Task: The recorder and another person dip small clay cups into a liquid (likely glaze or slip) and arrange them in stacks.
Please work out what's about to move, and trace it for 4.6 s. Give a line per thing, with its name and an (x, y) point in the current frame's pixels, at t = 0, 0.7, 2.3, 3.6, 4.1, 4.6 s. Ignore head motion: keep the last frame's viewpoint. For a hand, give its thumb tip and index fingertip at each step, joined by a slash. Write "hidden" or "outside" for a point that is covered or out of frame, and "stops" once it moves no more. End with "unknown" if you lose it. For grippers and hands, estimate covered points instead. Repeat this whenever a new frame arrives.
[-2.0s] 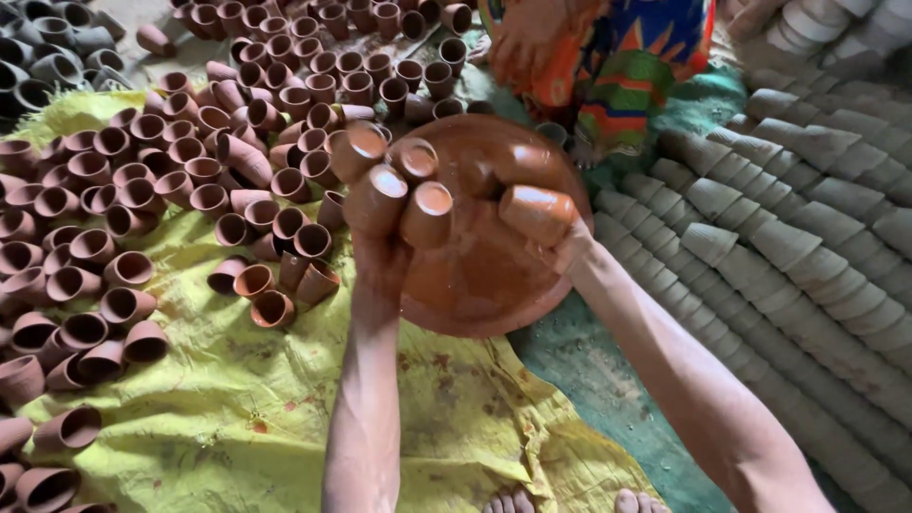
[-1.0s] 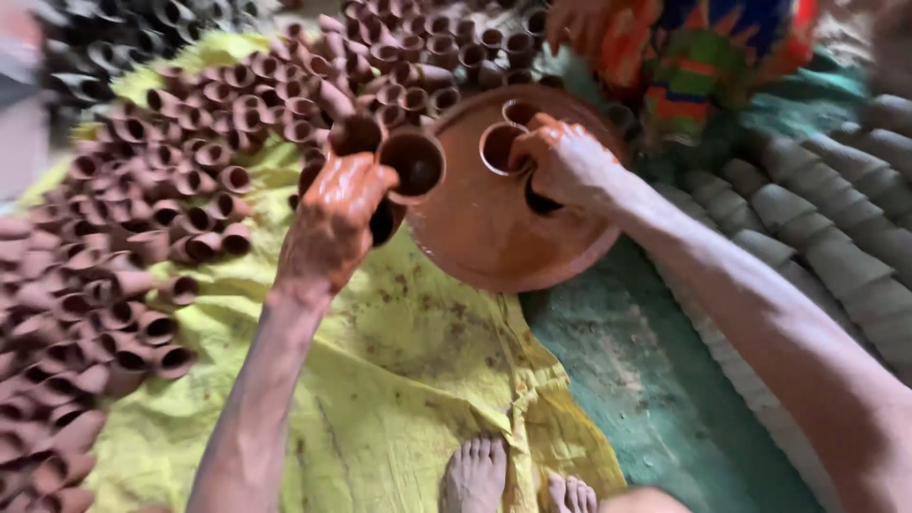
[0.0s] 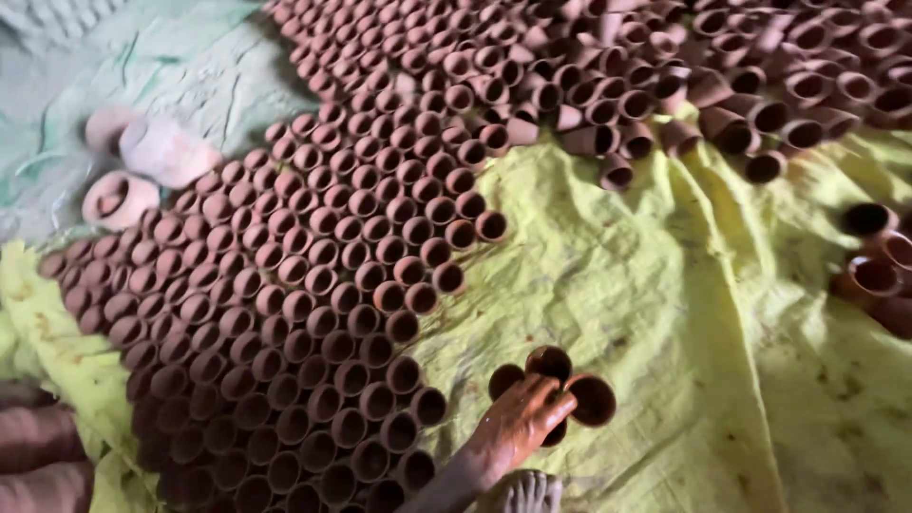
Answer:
bunch of slip-coated clay cups: (550, 393) (511, 328) (497, 323) (462, 370) (429, 365) (435, 332)
bunch of slip-coated clay cups: outside (808, 435) (801, 440) hidden hidden (746, 421)
left hand: (546, 415)/(568, 393) (513, 358)/(534, 333) (492, 336)/(506, 296) (458, 364)/(466, 363) (415, 378)/(426, 373) (471, 349)/(491, 324)

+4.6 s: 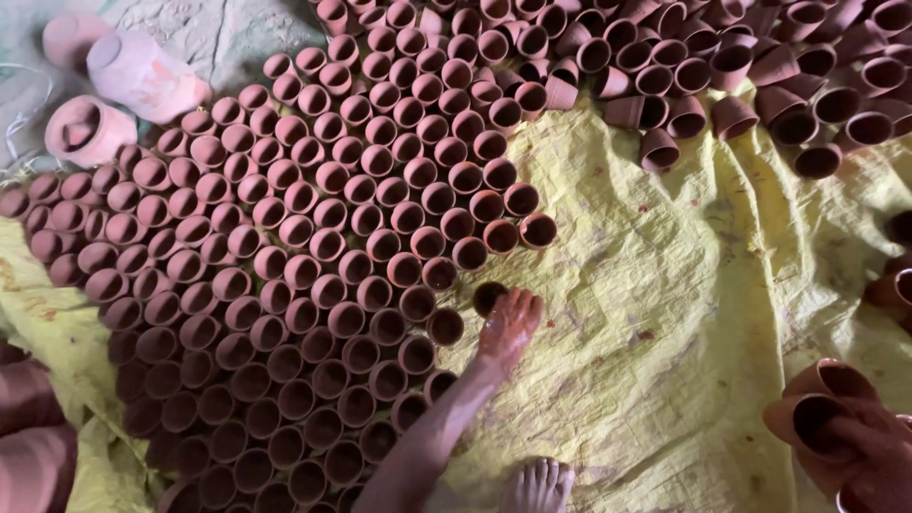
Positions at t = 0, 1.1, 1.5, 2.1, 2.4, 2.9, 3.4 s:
bunch of slip-coated clay cups: (826, 425) (753, 409) (802, 426) (803, 423) (788, 425) (705, 386) (622, 365)
left hand: (515, 314)/(540, 291) (713, 405)/(709, 378) (565, 325)/(564, 309) (547, 310)/(542, 293) (555, 287)/(546, 277) (645, 340)/(646, 342) (550, 367)/(538, 345)
right hand: (810, 447)/(806, 413) (750, 459)/(719, 402) (772, 460)/(739, 407) (784, 468)/(741, 419) (776, 473)/(742, 427) (728, 437)/(687, 418) (623, 362)/(608, 357)

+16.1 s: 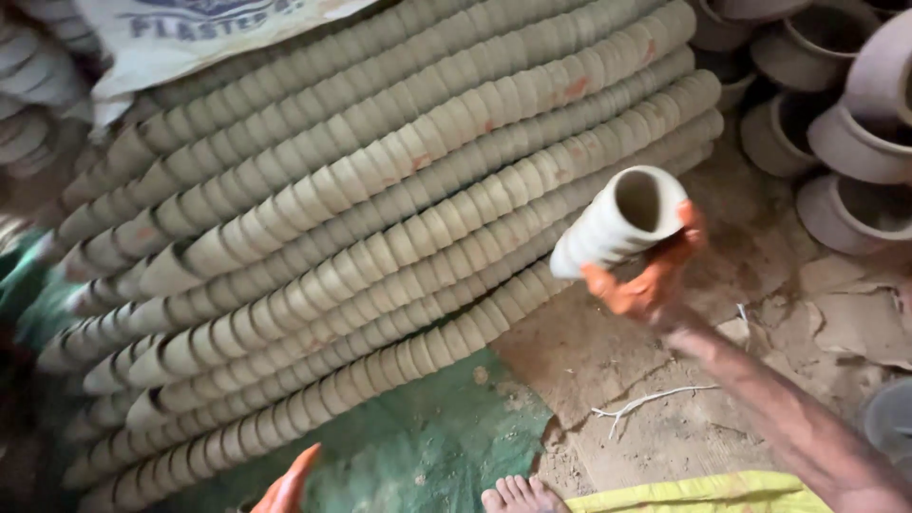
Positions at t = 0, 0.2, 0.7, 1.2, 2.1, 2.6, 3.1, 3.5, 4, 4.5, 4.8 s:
stack of grey clay cups: (618, 222) (451, 340) outside outside outside stops
short stack of grey clay cups: hidden (605, 237) (605, 237) (605, 237) (605, 237) (614, 207) (589, 311) outside outside outside outside
stack of grey clay cups: hidden hidden hidden hidden hidden (361, 379) (361, 379) (361, 379) (361, 379) (415, 422) (404, 412)
left hand: outside/(320, 456) outside/(342, 436) outside outside outside unknown
right hand: (590, 267)/(680, 233) (458, 377)/(508, 303) outside/(201, 481) outside (326, 434)/(320, 420) (605, 208)/(623, 195) (581, 317)/(577, 300) outside (502, 421)/(554, 400) (504, 389)/(523, 400) (508, 387)/(519, 395)

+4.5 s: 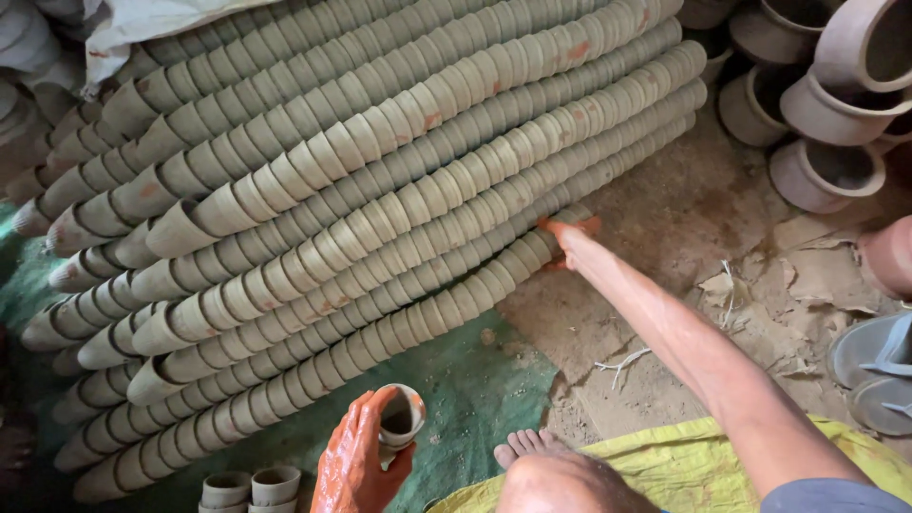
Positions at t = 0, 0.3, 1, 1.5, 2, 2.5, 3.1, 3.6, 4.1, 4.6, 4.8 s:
short stack of grey clay cups: (396, 419) (405, 413) (344, 432) (295, 447) (266, 462) (235, 512) stops
stack of grey clay cups: (564, 231) (571, 213) (624, 223) outside outside outside outside outside outside outside outside
grey clay cup: hidden hidden hidden hidden hidden hidden hidden (329, 335) (384, 333) (352, 323) (382, 323)
left hand: (409, 445)/(394, 381) (416, 445)/(399, 380) (362, 444)/(332, 395) (330, 437)/(302, 403) (311, 430)/(262, 385) (272, 367)/(263, 349) (357, 368)/(316, 325) (356, 358)/(312, 323) (355, 349)/(305, 312) (353, 351)/(303, 311) (348, 351)/(296, 310)
right hand: (539, 214)/(553, 226) (546, 211)/(553, 220) (627, 179)/(702, 110) (393, 308)/(378, 208) (323, 354)/(282, 294) (296, 350)/(260, 307) (303, 332)/(292, 319) (319, 337)/(296, 335) (372, 351)/(366, 337) (357, 307)/(309, 320) (392, 305)/(318, 321)

